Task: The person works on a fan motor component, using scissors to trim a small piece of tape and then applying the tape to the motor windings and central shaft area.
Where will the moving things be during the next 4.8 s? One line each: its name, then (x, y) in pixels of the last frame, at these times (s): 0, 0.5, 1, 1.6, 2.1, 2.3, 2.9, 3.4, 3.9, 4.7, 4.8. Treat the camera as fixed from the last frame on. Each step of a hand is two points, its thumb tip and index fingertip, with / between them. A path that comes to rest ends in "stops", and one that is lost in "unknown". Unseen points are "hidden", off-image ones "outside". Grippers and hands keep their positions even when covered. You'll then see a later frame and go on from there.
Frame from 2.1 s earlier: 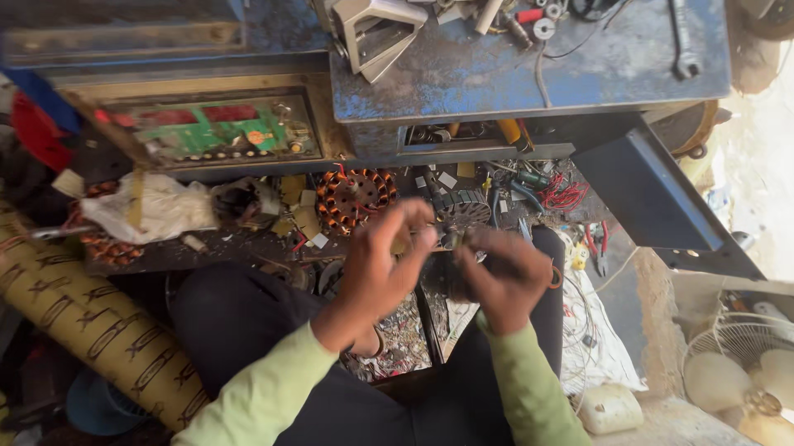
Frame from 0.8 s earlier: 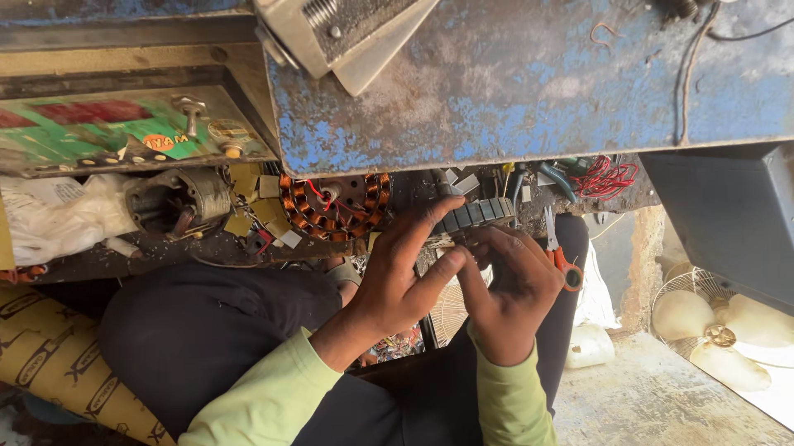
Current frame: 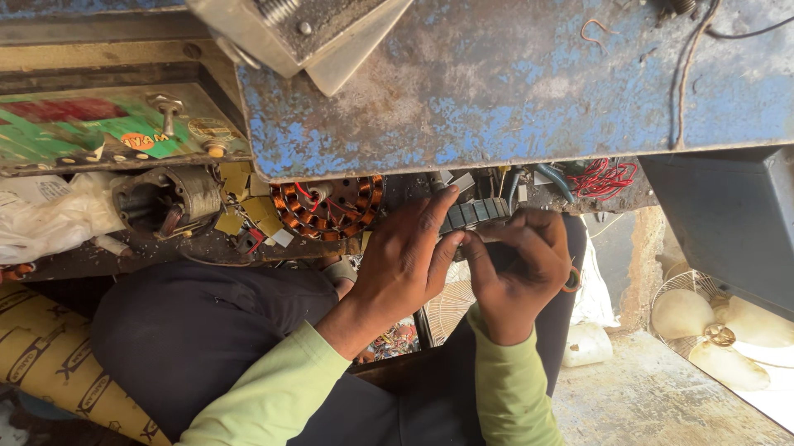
gray slotted stator core with shaft: (469, 221) (463, 219) (466, 219) (477, 218) (477, 235) (476, 233) (464, 268) (463, 268) (460, 234) (461, 245) (460, 248)
left hand: (459, 235)/(451, 185) (462, 236)/(440, 174) (461, 234)/(444, 175) (462, 231)/(451, 194) (462, 240)/(450, 235) (463, 246)/(451, 240) (463, 291)/(469, 284) (458, 300)/(464, 290) (432, 237)/(426, 202) (265, 223)/(256, 211) (272, 211)/(258, 194)
right hand: (467, 236)/(483, 231) (463, 234)/(492, 221) (476, 232)/(490, 196) (469, 236)/(473, 197) (464, 250)/(477, 214) (467, 250)/(477, 214) (468, 294)/(487, 261) (473, 299)/(481, 261) (501, 218)/(492, 200) (504, 212)/(508, 185) (512, 221)/(520, 194)

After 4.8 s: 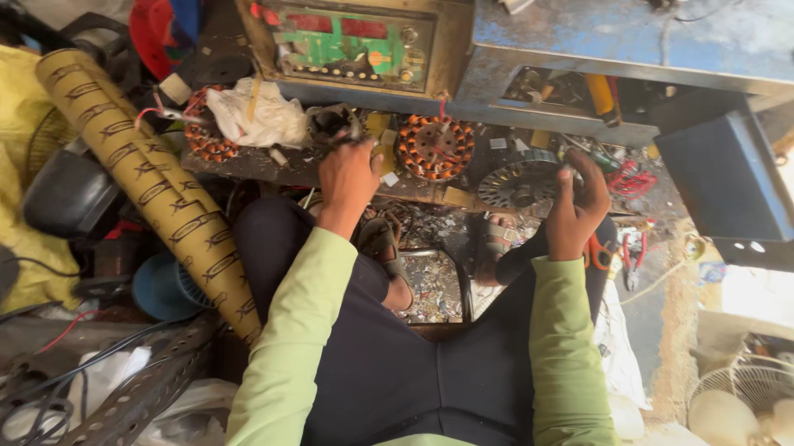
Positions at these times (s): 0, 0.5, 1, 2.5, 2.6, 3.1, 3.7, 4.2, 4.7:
orange-handled scissors: (594, 244) (598, 238) (599, 244) (525, 387) (523, 385) (530, 383) (533, 372) (602, 238) (592, 234)
small yellow piece of insulating tape: hidden hidden (388, 152) (531, 354) (529, 351) (531, 346) (529, 335) (502, 287) (503, 281)
left hand: (379, 156)/(372, 144) (386, 145)/(384, 141) (379, 151)/(378, 143) (529, 358)/(528, 351) (527, 358)/(527, 353) (530, 356)/(530, 350) (529, 347)/(528, 339) (502, 288)/(500, 278) (498, 282)/(494, 271)
right hand: (563, 172)/(570, 155) (592, 219)/(596, 212) (595, 261)/(609, 243) (508, 424)/(533, 364) (508, 423)/(531, 362) (516, 422)/(538, 360) (525, 407)/(542, 348) (595, 246)/(608, 239) (588, 246)/(597, 236)

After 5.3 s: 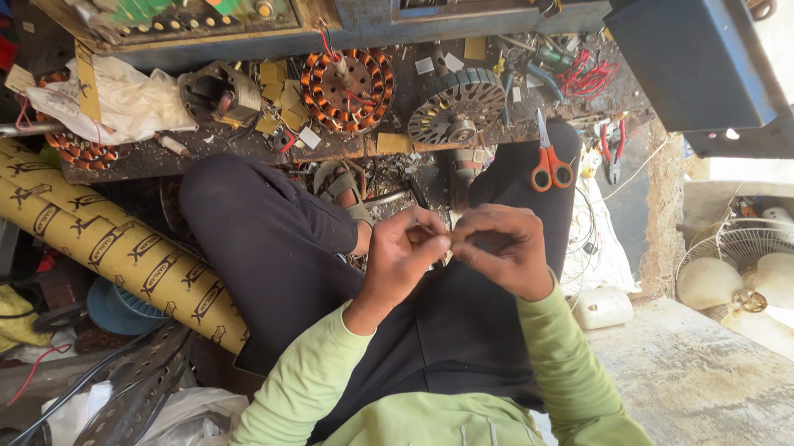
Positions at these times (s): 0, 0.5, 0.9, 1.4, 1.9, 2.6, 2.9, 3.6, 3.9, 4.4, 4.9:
gray slotted stator core with shaft: (458, 109) (458, 109) (458, 109) (458, 109) (467, 96) (474, 114) (476, 113) (478, 114) (476, 113) (478, 113) (479, 120)
small yellow piece of insulating tape: (453, 238) (446, 232) (448, 237) (448, 212) (478, 94) (466, 103) hidden hidden hidden hidden hidden
left hand: (444, 241)/(441, 232) (441, 233)/(439, 226) (442, 236)/(440, 239) (441, 208)/(434, 219) (447, 83)/(449, 41) (451, 76)/(457, 48) (452, 82)/(458, 50) (454, 87)/(459, 52) (453, 84)/(460, 51) (455, 87)/(460, 54) (464, 102)/(461, 58)
right hand: (453, 253)/(457, 236) (460, 244)/(457, 221) (456, 238)/(453, 238) (448, 232)/(451, 201) (467, 107)/(483, 88) (465, 106)/(476, 102) (462, 107)/(479, 101) (470, 103)/(479, 97) (468, 101)/(479, 96) (460, 104)/(475, 92) (474, 110)/(483, 106)

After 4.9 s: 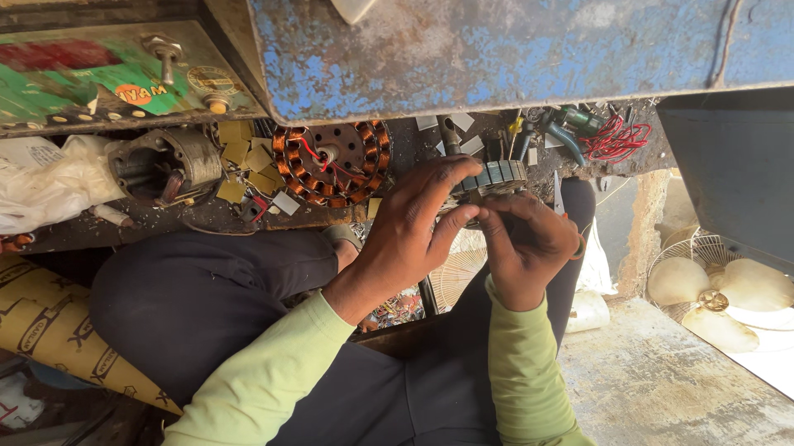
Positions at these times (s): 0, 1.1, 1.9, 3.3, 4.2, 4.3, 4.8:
gray slotted stator core with shaft: (481, 186) (471, 181) (471, 176) (475, 170) (483, 172) (480, 170) (474, 169)
left hand: (474, 210)/(475, 162) (464, 200)/(446, 136) (462, 198)/(441, 136) (465, 193)/(452, 169) (470, 195)/(456, 181) (467, 193)/(455, 174) (455, 201)/(448, 165)
right hand: (482, 204)/(493, 202) (475, 198)/(504, 174) (476, 195)/(480, 162) (472, 195)/(475, 154) (477, 198)/(482, 157) (474, 197)/(478, 156) (474, 185)/(479, 147)

